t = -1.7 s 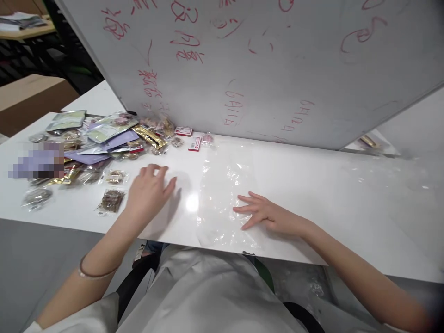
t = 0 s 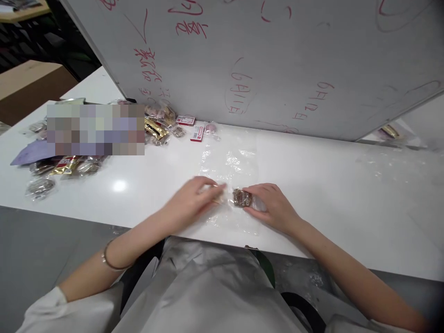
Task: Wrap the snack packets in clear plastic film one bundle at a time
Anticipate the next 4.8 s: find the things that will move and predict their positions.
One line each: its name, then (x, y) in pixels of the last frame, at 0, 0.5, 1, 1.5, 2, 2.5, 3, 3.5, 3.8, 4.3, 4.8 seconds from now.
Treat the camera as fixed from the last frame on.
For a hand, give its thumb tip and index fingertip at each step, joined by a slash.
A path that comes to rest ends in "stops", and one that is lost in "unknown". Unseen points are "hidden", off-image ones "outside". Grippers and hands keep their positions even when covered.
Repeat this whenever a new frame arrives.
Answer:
small clear plastic film sheet: (229, 180) (229, 180) (229, 180) (229, 179) (228, 173) (228, 173) (226, 170) (229, 176) (232, 176) (233, 181) (231, 188)
dark brown snack in clear packet: (241, 197) (243, 204) (237, 202) (238, 201) (243, 199) (237, 201) (235, 189) (232, 197) (238, 194) (240, 197) (240, 197)
pale snack in clear packet: (216, 194) (217, 194) (222, 197) (225, 199) (226, 197) (223, 200) (220, 188) (217, 194) (221, 190) (222, 196) (222, 194)
left hand: (209, 196)/(219, 183) (222, 205)/(231, 199) (219, 209)/(232, 201) (203, 228)/(226, 203) (220, 190)/(215, 198) (216, 208)/(230, 201) (220, 182)/(215, 188) (216, 202)/(222, 192) (218, 191)/(222, 184) (215, 198)/(220, 191) (220, 204)/(225, 185)
right hand: (246, 206)/(240, 193) (258, 221)/(247, 205) (262, 229)/(243, 208) (252, 217)/(241, 211) (251, 195)/(254, 204) (246, 215)/(235, 202) (242, 183)/(241, 187) (240, 209)/(233, 196) (245, 192)/(252, 199) (243, 202)/(243, 196) (240, 205)/(237, 191)

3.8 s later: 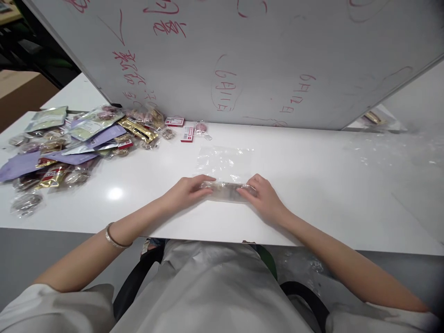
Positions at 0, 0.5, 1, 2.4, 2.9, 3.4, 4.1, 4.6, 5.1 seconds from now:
small clear plastic film sheet: (225, 174) (226, 179) (225, 185) (346, 166) (362, 125) (355, 133) stops
large clear plastic film sheet: hidden hidden hidden hidden hidden outside (257, 181) (230, 184) (218, 187)
left hand: (211, 190)/(215, 183) (209, 197)/(214, 190) (214, 202)/(218, 183) (234, 176)/(242, 164) (229, 174)/(231, 166) (230, 179)/(233, 169) (228, 181)/(231, 163) (208, 189)/(203, 169) (91, 139)/(63, 127)
right hand: (238, 188)/(246, 194) (237, 198)/(237, 192) (234, 201)/(231, 188) (357, 167)/(355, 160) (381, 119)/(394, 114) (364, 172)/(366, 174) (263, 180)/(257, 163) (253, 189)/(254, 167) (239, 181)/(239, 162)

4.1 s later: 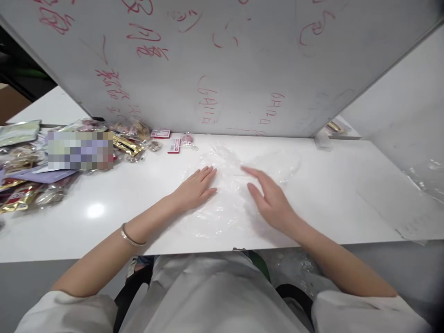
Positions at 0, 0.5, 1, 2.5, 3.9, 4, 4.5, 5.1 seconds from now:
large clear plastic film sheet: (236, 192) (215, 195) (203, 199) stops
green packet with white label: (18, 133) (18, 133) (18, 133) (25, 131) (221, 195) stops
flat purple packet: hidden hidden hidden hidden (206, 215) (210, 217) (218, 217) (217, 215)
left hand: (216, 190)/(218, 173) (196, 201)/(192, 181) (70, 156)/(37, 144) (15, 169)/(21, 168) (185, 219)/(190, 204) (199, 224)/(203, 209) (207, 219)/(204, 195) (165, 228)/(180, 222)
right hand: (247, 188)/(241, 172) (240, 197)/(240, 176) (227, 190)/(226, 171) (228, 192)/(227, 170) (235, 204)/(215, 193) (235, 206)/(216, 199) (237, 211)/(221, 206) (272, 222)/(257, 218)

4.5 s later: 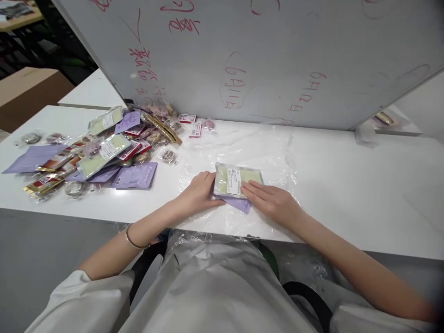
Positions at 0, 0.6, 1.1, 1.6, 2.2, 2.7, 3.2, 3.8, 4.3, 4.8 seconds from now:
large clear plastic film sheet: (237, 180) (237, 180) (244, 171) (246, 164) (252, 164) (247, 162) (247, 163) (246, 162) (243, 167) (252, 171)
green packet with white label: (238, 181) (240, 180) (240, 180) (245, 166) (243, 168) (245, 182) (247, 182) (245, 180) (257, 177) (257, 184)
flat purple packet: (236, 201) (236, 197) (236, 197) (231, 176) (229, 177) (222, 174) (220, 181) (233, 190) (231, 175) (231, 175)
left hand: (224, 202)/(222, 179) (183, 205)/(198, 201) (189, 189)/(200, 179) (196, 171)/(186, 185) (198, 163)/(200, 169) (191, 157)/(189, 171) (191, 163)/(188, 169) (213, 189)/(233, 172) (216, 173)/(207, 181) (197, 162)/(196, 150)
right hand: (256, 198)/(240, 191) (292, 214)/(276, 207) (287, 182)/(289, 188) (290, 181)/(293, 188) (237, 151)/(239, 152) (238, 163)/(235, 160) (245, 163)/(241, 158) (273, 193)/(257, 179) (271, 179)/(276, 186) (312, 161)/(310, 158)

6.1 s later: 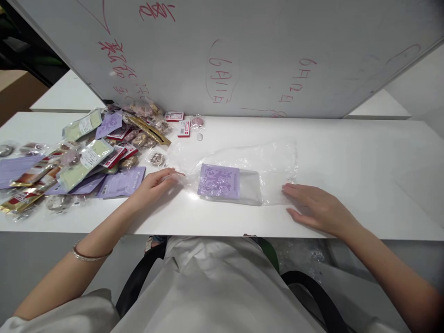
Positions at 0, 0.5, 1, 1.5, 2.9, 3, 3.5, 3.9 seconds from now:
large clear plastic film sheet: (237, 174) (234, 167) (239, 171) (236, 171) (204, 176) (201, 176) (199, 180) (210, 177)
green packet with white label: (248, 187) (240, 166) (231, 172) (233, 174) (226, 168) (219, 168) (222, 175) (221, 177)
flat purple packet: (219, 181) (210, 164) (204, 173) (215, 195) (205, 172) (204, 172) (203, 178) (201, 178)
left hand: (177, 176)/(182, 181) (174, 163)/(167, 175) (184, 170)/(185, 162) (214, 208)/(221, 179) (245, 184)/(246, 174) (245, 184)/(245, 178) (212, 210)/(219, 210) (190, 180)/(192, 171)
right hand: (291, 206)/(283, 193) (297, 172)/(294, 174) (287, 178)/(288, 158) (269, 170)/(259, 154) (244, 168)/(250, 167) (235, 168)/(234, 162) (232, 169)/(220, 160) (230, 172)/(223, 168)

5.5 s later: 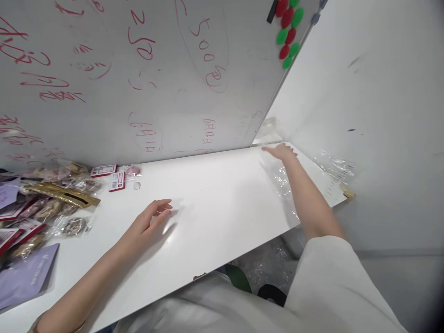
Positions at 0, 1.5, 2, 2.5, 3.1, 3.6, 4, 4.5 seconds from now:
large clear plastic film sheet: (295, 180) (176, 205) (168, 195) (186, 209) (179, 210) (183, 227) (174, 222) (168, 230)
left hand: (167, 210)/(171, 202) (124, 200)/(115, 201) (64, 199)/(52, 183) (141, 234)/(148, 205) (113, 204)/(110, 205) (126, 208)/(126, 220) (83, 208)/(79, 222) (80, 220)/(80, 211)
right hand: (264, 146)/(279, 145) (198, 162)/(196, 163) (210, 144)/(207, 150) (203, 180)/(205, 182) (223, 181)/(222, 169) (220, 179)/(221, 192) (220, 164)/(216, 158) (198, 195)/(196, 175)

